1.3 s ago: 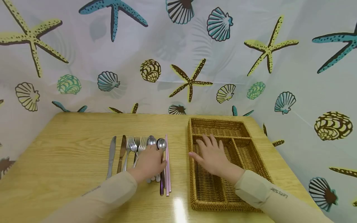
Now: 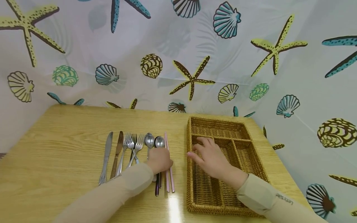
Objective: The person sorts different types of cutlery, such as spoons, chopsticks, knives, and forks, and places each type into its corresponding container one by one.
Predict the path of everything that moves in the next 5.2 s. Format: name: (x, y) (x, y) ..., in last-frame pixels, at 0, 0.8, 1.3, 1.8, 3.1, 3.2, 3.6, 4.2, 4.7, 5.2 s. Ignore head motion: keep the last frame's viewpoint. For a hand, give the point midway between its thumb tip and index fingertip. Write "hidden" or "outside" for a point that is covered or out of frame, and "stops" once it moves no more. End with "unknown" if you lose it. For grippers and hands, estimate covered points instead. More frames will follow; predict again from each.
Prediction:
pink chopstick: (167, 162) (159, 146) (161, 140) (173, 141) (206, 133) (209, 131) (214, 128) (218, 129) (217, 133) (216, 136)
left hand: (169, 160) (162, 146) (161, 143) (166, 146) (165, 153) (166, 157) (169, 164) (167, 167) (170, 168) (170, 167)
right hand: (191, 150) (190, 145) (190, 137) (183, 138) (206, 132) (209, 131) (214, 128) (218, 129) (217, 132) (217, 134)

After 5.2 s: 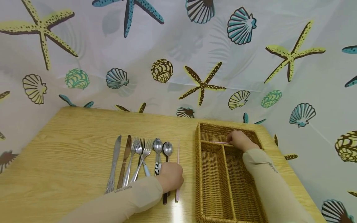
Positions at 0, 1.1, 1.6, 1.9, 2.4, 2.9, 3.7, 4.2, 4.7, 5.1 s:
pink chopstick: (178, 170) (176, 149) (180, 137) (192, 136) (199, 140) (218, 135) (227, 138) (227, 141) (225, 143) hidden
left hand: (179, 175) (173, 157) (172, 145) (177, 141) (182, 141) (156, 150) (148, 163) (144, 162) (142, 164) (142, 165)
right hand: (226, 141) (226, 137) (206, 129) (196, 134) (196, 140) (215, 136) (226, 138) (226, 140) stops

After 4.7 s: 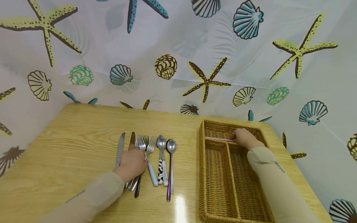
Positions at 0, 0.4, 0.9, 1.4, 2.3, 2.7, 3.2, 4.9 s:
silver fork: (144, 159) (145, 159) (144, 159) (151, 158) (174, 151) (186, 149) (191, 152) (257, 166)
left hand: (146, 161) (146, 161) (147, 159) (152, 157) (176, 152) (187, 150) (191, 152) (151, 163)
right hand: (230, 139) (230, 139) (233, 137) (231, 136) (214, 135) (195, 141) (190, 148) (251, 161)

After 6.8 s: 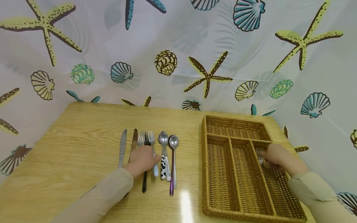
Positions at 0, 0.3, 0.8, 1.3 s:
fork with light blue handle: (155, 155) (156, 152) (167, 149) (182, 146)
left hand: (157, 156) (158, 155) (169, 154) (182, 151)
right hand: (259, 157) (257, 152) (241, 143) (220, 137)

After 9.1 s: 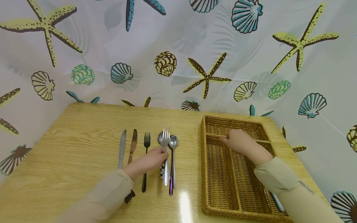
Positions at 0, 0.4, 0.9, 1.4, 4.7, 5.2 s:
silver fork: (166, 156) (177, 158) (187, 158) (194, 161) hidden hidden
left hand: (167, 154) (180, 157) (189, 158) (195, 160) (152, 157) (152, 154)
right hand: (223, 141) (215, 140) (203, 143) (197, 148) unknown

